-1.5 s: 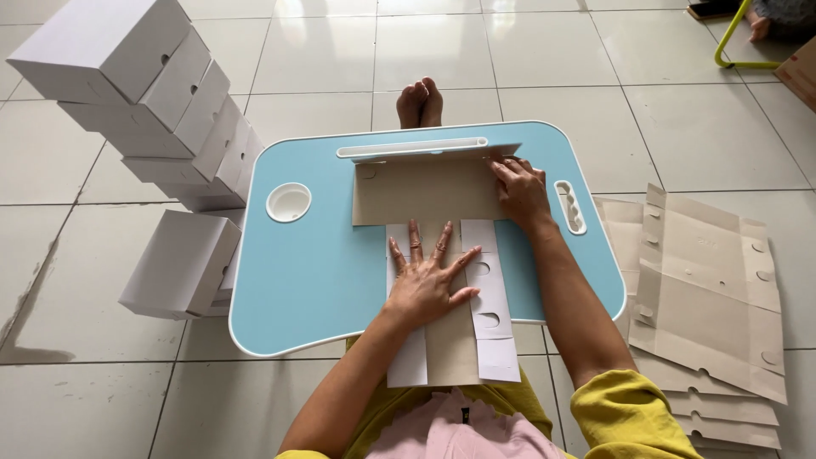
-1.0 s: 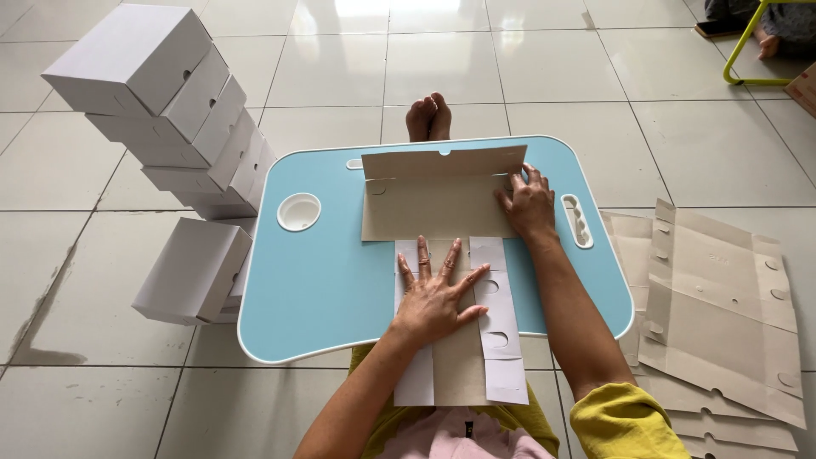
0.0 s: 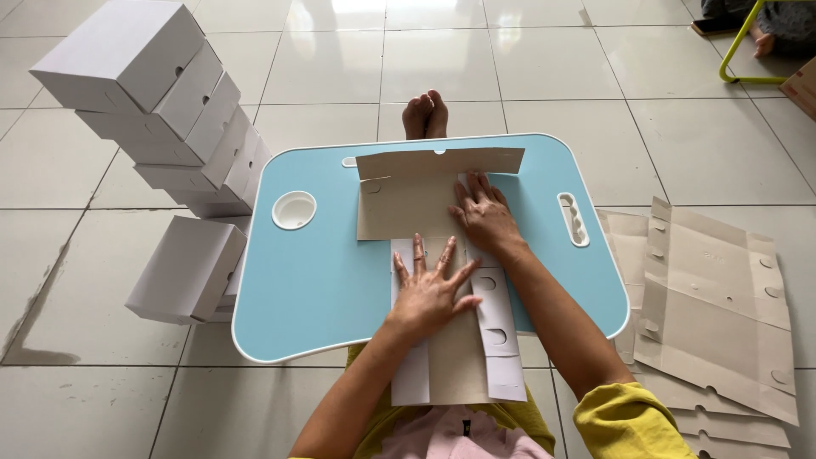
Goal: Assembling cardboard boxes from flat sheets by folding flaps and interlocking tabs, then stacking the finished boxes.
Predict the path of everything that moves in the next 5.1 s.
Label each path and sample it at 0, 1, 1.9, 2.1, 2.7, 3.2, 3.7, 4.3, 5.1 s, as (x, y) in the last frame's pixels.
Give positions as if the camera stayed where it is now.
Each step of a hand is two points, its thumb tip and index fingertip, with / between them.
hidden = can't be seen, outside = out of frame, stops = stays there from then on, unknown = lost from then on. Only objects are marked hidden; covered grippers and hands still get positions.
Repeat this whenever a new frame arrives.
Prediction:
left hand: (485, 297)/(479, 263) (378, 171)/(363, 156) (414, 193)/(414, 196) (412, 191)/(413, 183) (424, 189)/(410, 165) (427, 189)/(407, 164) (433, 185)/(403, 158) (425, 175)/(391, 153) (416, 399)/(404, 369)
right hand: (450, 207)/(458, 186) (447, 201)/(456, 177) (487, 169)/(509, 141) (476, 156)/(494, 124) (440, 180)/(460, 156) (438, 180)/(460, 155) (435, 183)/(459, 156) (438, 176)/(460, 153) (505, 404)/(523, 364)

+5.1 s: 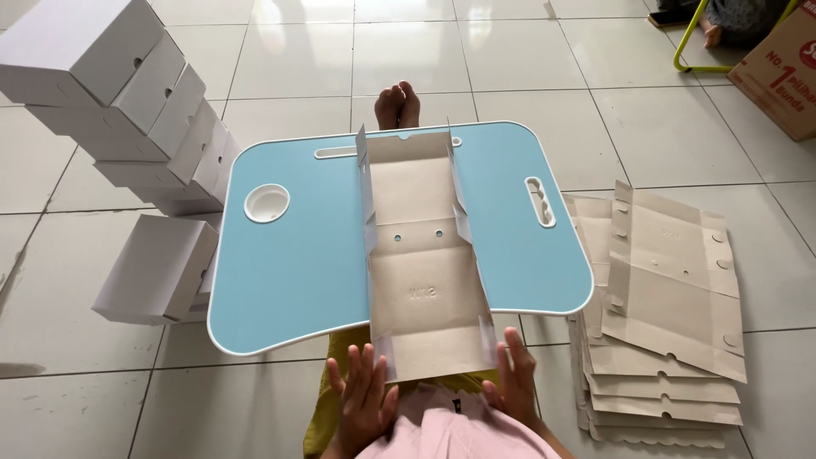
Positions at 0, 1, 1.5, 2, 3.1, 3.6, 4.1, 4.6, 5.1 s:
white foldable cardboard box: (420, 251) (420, 251) (420, 248) (417, 251) (390, 240) (394, 239) (396, 239) (399, 241) (425, 248)
left hand: (396, 385)/(383, 356) (380, 353)/(380, 330) (366, 339)/(364, 326) (356, 331)/(352, 313) (440, 329)/(437, 303) (446, 329)/(446, 307) (449, 331)/(447, 310) (454, 339)/(457, 314) (391, 318)/(392, 288)
right hand: (481, 383)/(498, 343) (467, 368)/(476, 337) (469, 335)/(473, 327) (491, 305)/(493, 306) (465, 306)/(455, 292) (455, 312)/(454, 290) (464, 310)/(464, 299) (460, 314)/(452, 302) (512, 291)/(512, 281)

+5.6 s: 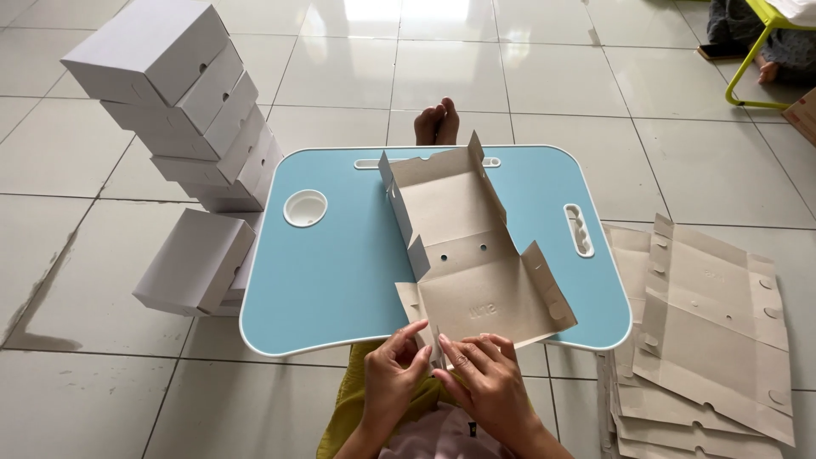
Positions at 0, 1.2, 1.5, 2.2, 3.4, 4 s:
left hand: (428, 353)/(427, 321) (442, 352)/(428, 319) (440, 351)/(426, 318) (440, 346)/(415, 307) (382, 303)/(381, 290) (504, 220)/(480, 225)
right hand: (435, 372)/(439, 339) (449, 369)/(445, 345) (450, 367)/(443, 344) (451, 363)/(442, 342) (552, 284)/(553, 268) (519, 260)/(514, 276)

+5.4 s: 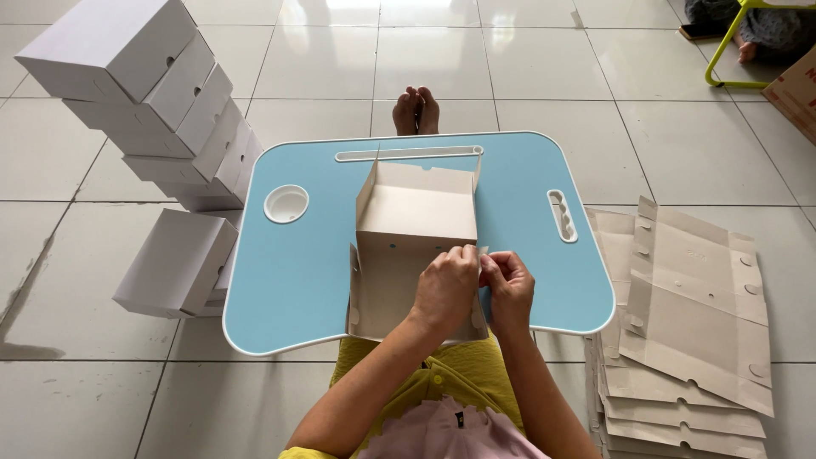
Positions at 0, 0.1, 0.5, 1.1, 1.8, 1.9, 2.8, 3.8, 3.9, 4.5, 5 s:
white foldable cardboard box: (416, 245) (415, 245) (416, 247) (432, 247) (453, 247) (454, 247) (449, 246) (442, 247) (437, 249) (413, 266) (407, 267)
left hand: (460, 273)/(467, 261) (465, 272)/(471, 261) (442, 268)/(457, 245) (365, 271)/(357, 252) (396, 280)/(388, 260) (397, 281)/(388, 259) (346, 244)/(339, 235) (383, 209)/(366, 202) (345, 226)/(330, 211) (448, 325)/(448, 322) (448, 303)/(456, 287)
right hand: (485, 257)/(482, 264) (484, 259)/(476, 263) (482, 265)/(482, 250) (395, 272)/(388, 251) (428, 282)/(415, 260) (428, 285)/(415, 263) (514, 212)/(501, 192) (474, 224)/(517, 183) (470, 237)/(519, 202) (457, 302)/(467, 276) (472, 302)/(479, 295)

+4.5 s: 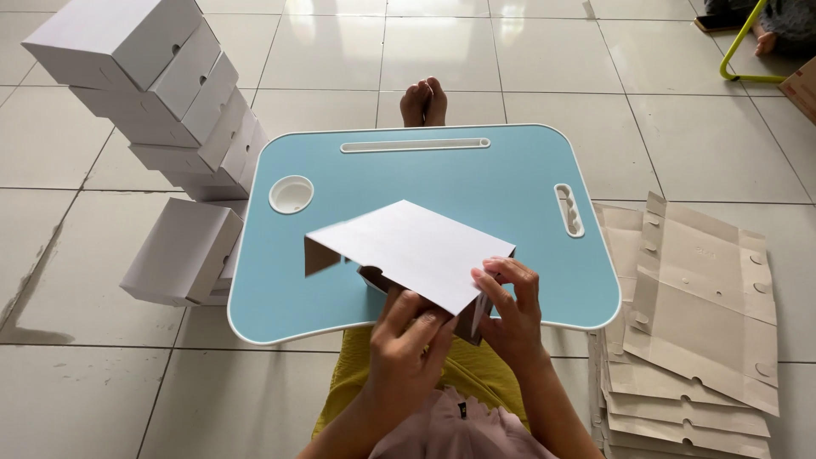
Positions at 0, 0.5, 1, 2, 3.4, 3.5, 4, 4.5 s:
white foldable cardboard box: (418, 261) (412, 262) (414, 258) (417, 252) (475, 274) (481, 278) (475, 253) (487, 248)
left hand: (452, 322)/(453, 319) (453, 300)/(462, 284) (470, 298)/(472, 294) (478, 293)/(485, 291) (435, 276)/(390, 236) (445, 281)/(413, 245) (418, 287)/(432, 274) (436, 288)/(428, 283)
right hand: (461, 298)/(473, 273) (478, 299)/(485, 292) (483, 297)/(495, 296) (479, 302)/(494, 300) (416, 345)/(457, 286) (424, 337)/(457, 284) (479, 278)/(490, 289) (446, 279)/(449, 283)

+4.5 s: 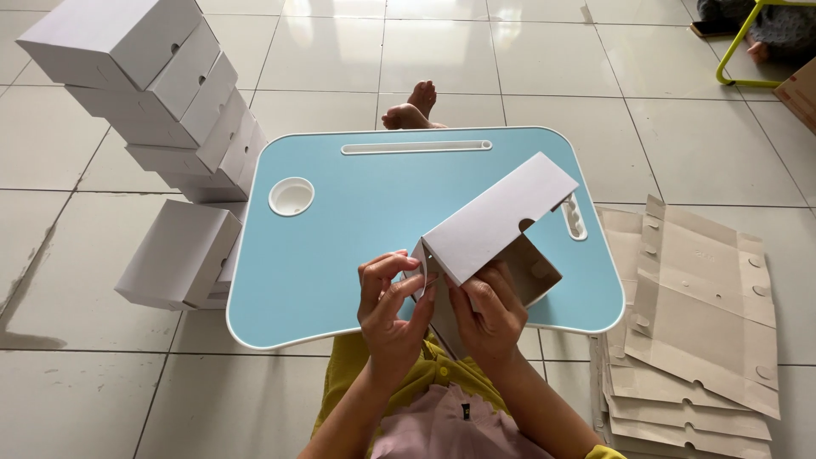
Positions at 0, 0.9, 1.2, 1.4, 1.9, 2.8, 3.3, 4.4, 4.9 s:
white foldable cardboard box: (491, 249) (484, 256) (487, 268) (487, 264) (475, 275) (462, 269) (457, 240) (452, 262) (447, 265)
left hand: (440, 289)/(432, 284) (430, 287)/(423, 280) (416, 288)/(413, 285) (422, 307)/(411, 278) (401, 261)/(394, 262) (383, 264)/(381, 223) (367, 226)/(373, 211) (428, 243)/(425, 186) (452, 280)/(445, 236)
right hand: (450, 280)/(454, 284) (438, 302)/(442, 284) (429, 303)/(434, 278) (428, 292)/(429, 277) (490, 346)/(472, 331) (516, 245)/(515, 235) (523, 216)/(521, 227) (527, 214)/(520, 175) (468, 254)/(464, 219)

